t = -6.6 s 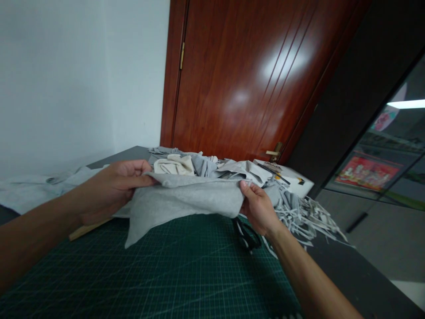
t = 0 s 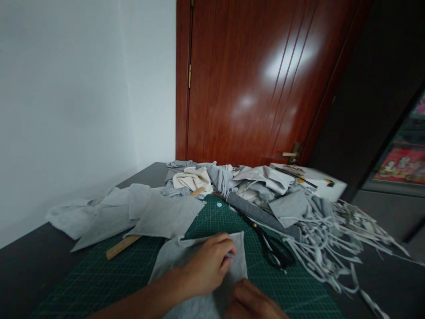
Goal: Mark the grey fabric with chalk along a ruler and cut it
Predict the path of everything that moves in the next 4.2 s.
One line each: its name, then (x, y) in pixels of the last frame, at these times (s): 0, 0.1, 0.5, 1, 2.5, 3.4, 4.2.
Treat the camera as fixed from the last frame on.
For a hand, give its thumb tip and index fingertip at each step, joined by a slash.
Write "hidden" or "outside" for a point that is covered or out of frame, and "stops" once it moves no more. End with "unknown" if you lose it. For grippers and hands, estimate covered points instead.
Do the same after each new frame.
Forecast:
grey rectangular fabric piece: (196, 279) (194, 274) (193, 272) (189, 269) (189, 266) (189, 268) (191, 269)
left hand: (227, 263)/(235, 264) (228, 267)/(236, 263) (226, 275)/(237, 254) (219, 277)/(232, 250) (226, 267)/(233, 237) outside/(235, 237) (240, 318)/(235, 240)

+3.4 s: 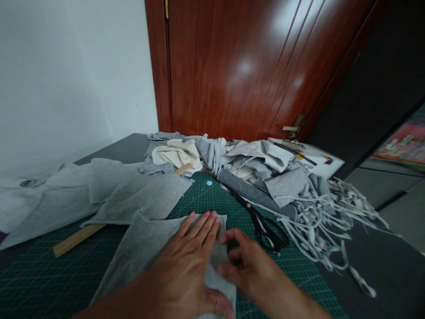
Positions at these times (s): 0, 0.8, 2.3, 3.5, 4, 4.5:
grey rectangular fabric piece: (166, 264) (168, 265) (167, 274) (172, 279) (165, 268) (165, 268)
wooden ruler: (90, 230) (90, 230) (90, 230) (177, 230) (207, 257) (214, 252)
light grey fabric panel: (143, 198) (143, 198) (137, 161) (124, 177) stops
left hand: outside/(224, 223) (226, 314)/(224, 227) (117, 129)/(115, 130) (199, 176)/(201, 192) (220, 227)/(218, 236) (217, 242)/(223, 238)
right hand: (215, 273)/(219, 250) (235, 304)/(211, 231) outside/(212, 227) outside/(207, 221) outside/(211, 222) (218, 303)/(221, 220)

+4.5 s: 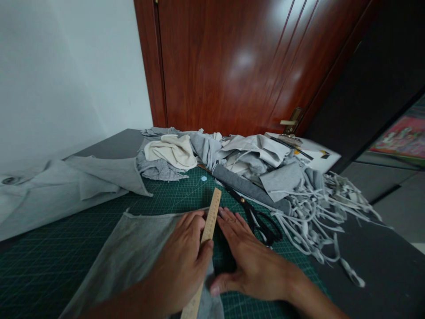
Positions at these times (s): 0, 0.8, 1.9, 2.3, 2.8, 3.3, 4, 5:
wooden ruler: (205, 248) (196, 247) (193, 255) (192, 255) (183, 255) (201, 254) (204, 257) (193, 259)
left hand: (208, 238)/(214, 234) (202, 226)/(206, 225) (196, 237)/(210, 224) (199, 236)/(215, 224) (190, 243)/(206, 234) (202, 234)/(212, 216) (195, 243)/(216, 222) (202, 242)/(215, 237)
right hand: (206, 299)/(213, 216) (205, 227)/(202, 215) (210, 238)/(210, 212) (211, 238)/(201, 226) (204, 271)/(208, 233) (203, 278)/(202, 240) (210, 270)/(214, 231) (206, 275)/(215, 234)

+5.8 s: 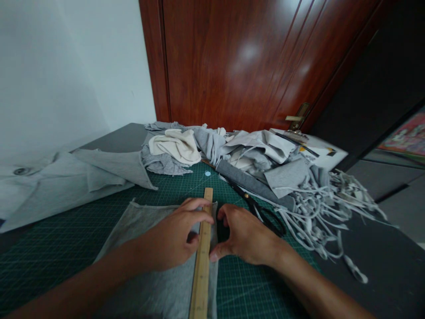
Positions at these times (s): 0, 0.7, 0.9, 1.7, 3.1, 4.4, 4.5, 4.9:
left hand: (193, 236)/(217, 225) (192, 238)/(216, 225) (193, 239)/(216, 225) (199, 246)/(215, 213) (198, 247)/(219, 217) (203, 249)/(218, 219) stops
right hand: (209, 265)/(217, 226) (210, 265)/(218, 225) (209, 265)/(218, 225) (212, 212)/(213, 208) (205, 259)/(208, 240) (209, 257)/(214, 263) (209, 256)/(215, 264) (217, 256)/(216, 264)

